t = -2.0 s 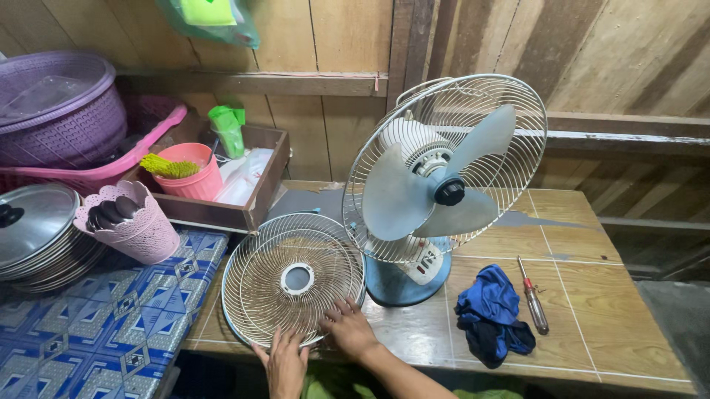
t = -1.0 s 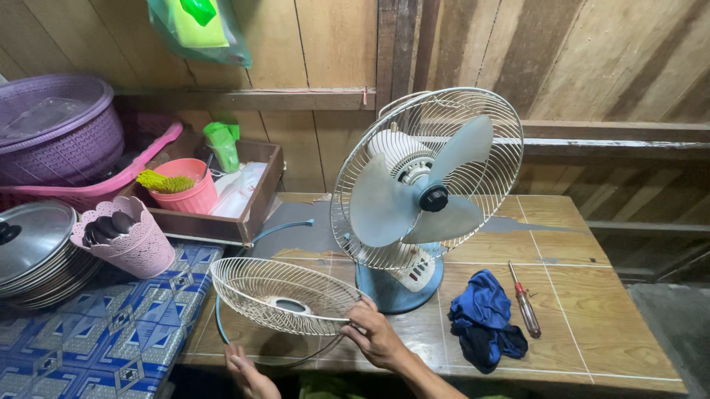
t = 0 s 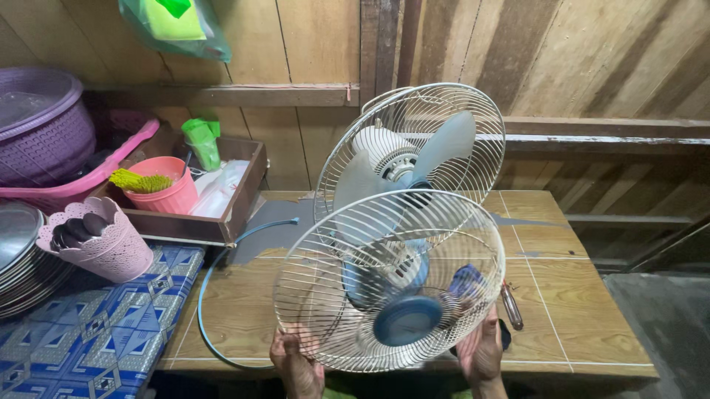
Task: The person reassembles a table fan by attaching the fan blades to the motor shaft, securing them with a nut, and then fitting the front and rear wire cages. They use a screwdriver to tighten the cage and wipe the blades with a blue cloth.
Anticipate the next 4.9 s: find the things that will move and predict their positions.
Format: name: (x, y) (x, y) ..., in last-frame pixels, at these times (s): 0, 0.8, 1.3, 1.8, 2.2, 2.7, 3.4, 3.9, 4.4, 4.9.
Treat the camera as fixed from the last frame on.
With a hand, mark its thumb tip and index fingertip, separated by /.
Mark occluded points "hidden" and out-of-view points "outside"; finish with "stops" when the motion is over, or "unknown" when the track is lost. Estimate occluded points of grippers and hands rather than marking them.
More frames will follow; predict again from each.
white wire front fan cage with blue hub: (390, 283) (436, 228) (418, 187) (443, 215) (449, 230) (442, 241) (438, 244) (414, 209) (419, 195) (430, 189)
blue plastic cage rim ring: (204, 335) (204, 335) (204, 335) (204, 335) (198, 329) (234, 325) (238, 80) (432, 66) (470, 71) (489, 66)
left hand: (291, 343)/(297, 329) (387, 305)/(318, 245) (376, 242)/(300, 203) (374, 293)/(315, 242) (291, 360)/(277, 348) (254, 327)/(250, 315) (241, 95)/(222, 100) (404, 82)/(385, 83) (428, 86)/(405, 109) (431, 93)/(406, 118)
right hand: (497, 313)/(477, 284) (525, 271)/(503, 240) (508, 225)/(482, 199) (530, 247)/(500, 216) (535, 255)/(500, 228) (536, 262)/(500, 232) (541, 264)/(506, 234) (519, 233)/(486, 206) (511, 228)/(484, 209) (503, 110)/(507, 83)

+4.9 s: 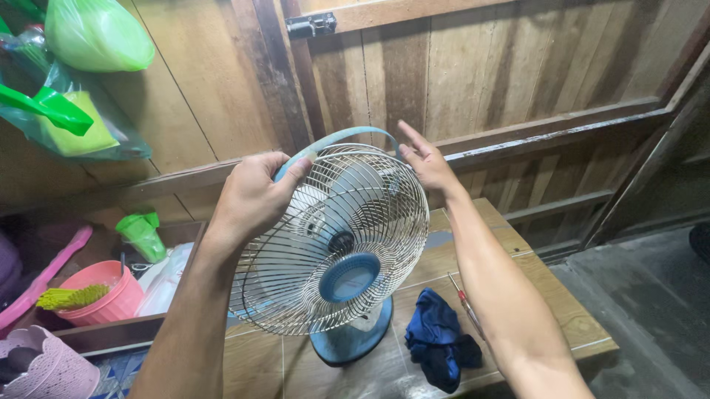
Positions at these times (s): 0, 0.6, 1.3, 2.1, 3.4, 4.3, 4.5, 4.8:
blue plastic cage rim ring: (311, 149) (318, 152) (297, 135) (303, 142) (287, 159) stops
left hand: (308, 162)/(298, 184) (314, 158)/(302, 184) (292, 160)/(293, 184) (304, 158)/(305, 183) (251, 198)/(256, 178) (255, 204)/(253, 185) stops
right hand: (400, 150)/(398, 126) (425, 187)/(418, 189) (442, 214)/(434, 215) (427, 246)/(407, 234) (431, 241)/(415, 248) (430, 243)/(416, 235) stops

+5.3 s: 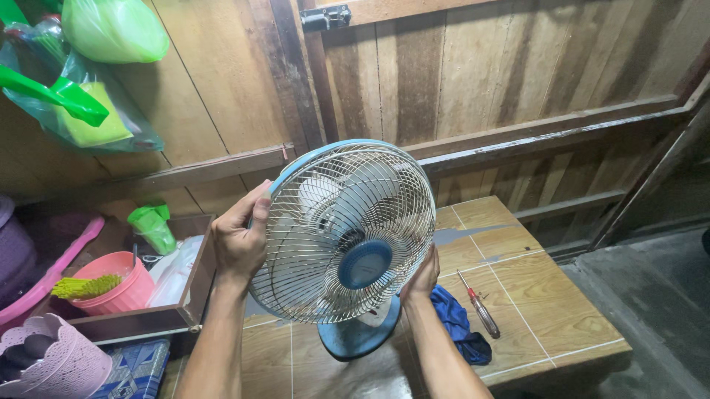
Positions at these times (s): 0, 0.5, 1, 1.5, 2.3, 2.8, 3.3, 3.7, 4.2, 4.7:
left hand: (267, 198)/(266, 182) (268, 196)/(264, 185) (265, 229)/(256, 190) (285, 267)/(245, 214) (242, 239)/(243, 215) (240, 231)/(246, 212) (238, 249)/(241, 222) (269, 303)/(241, 277) (322, 313)/(285, 304) (321, 312)/(285, 304)

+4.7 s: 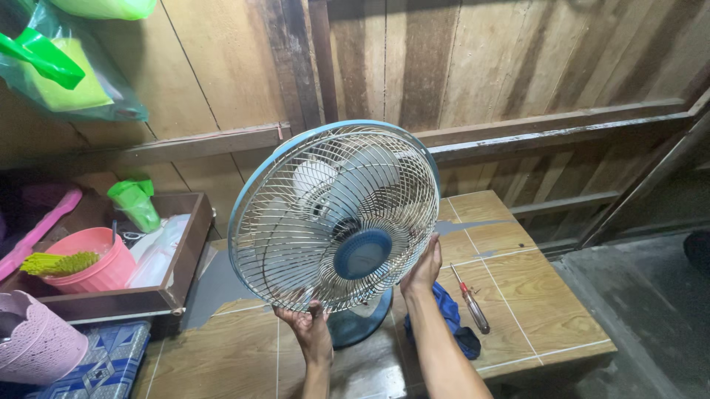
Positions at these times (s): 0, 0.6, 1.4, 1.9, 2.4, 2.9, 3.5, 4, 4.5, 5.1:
blue plastic cage rim ring: (295, 141) (298, 141) (293, 145) (293, 148) (292, 143) (294, 143) (292, 143) (292, 142) (277, 156) (301, 142)
left hand: (316, 303)/(277, 292) (311, 304)/(280, 291) (306, 303)/(276, 291) (304, 306)/(275, 294) (304, 304)/(275, 293) (305, 303)/(279, 292) (285, 296)/(257, 271) (283, 249)/(232, 200) (396, 192)/(353, 123) (432, 143)/(417, 149)
right hand: (439, 235)/(425, 223) (443, 240)/(424, 226) (425, 264)/(405, 244) (405, 278)/(404, 256) (404, 275)/(397, 273) (403, 273)/(377, 272) stops

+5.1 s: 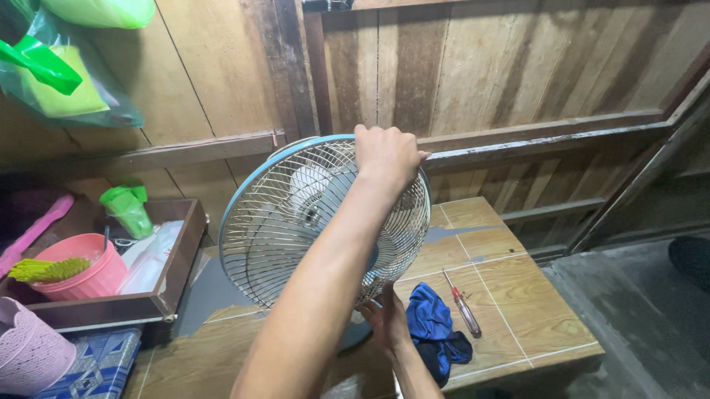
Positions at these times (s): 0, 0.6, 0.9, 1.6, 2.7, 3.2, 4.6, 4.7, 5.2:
left hand: (417, 153)/(403, 158) (415, 150)/(414, 150) (397, 238)/(389, 220) (286, 305)/(248, 290) (338, 266)/(291, 227) (359, 272)/(359, 238) (311, 321)/(343, 299) (314, 318)/(343, 294) (325, 311)/(352, 299)

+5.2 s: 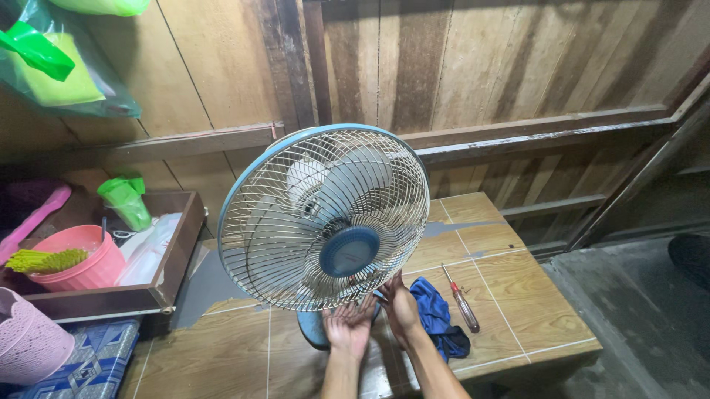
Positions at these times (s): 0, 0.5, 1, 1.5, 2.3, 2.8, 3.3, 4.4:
screwdriver with red and clear handle: (460, 300) (460, 300) (460, 300) (460, 300) (455, 291) (427, 277) (417, 271) (423, 246)
left hand: (324, 304)/(351, 292) (356, 296)/(362, 285) (360, 290)/(367, 283) (362, 288)/(372, 280) (361, 291)/(368, 285) stops
right hand: (400, 271)/(376, 267) (403, 271)/(374, 267) (405, 271)/(373, 272) (407, 273)/(383, 276) (452, 305)/(459, 289) (435, 288)/(433, 274) (431, 278)/(428, 263) (435, 241)/(434, 229)

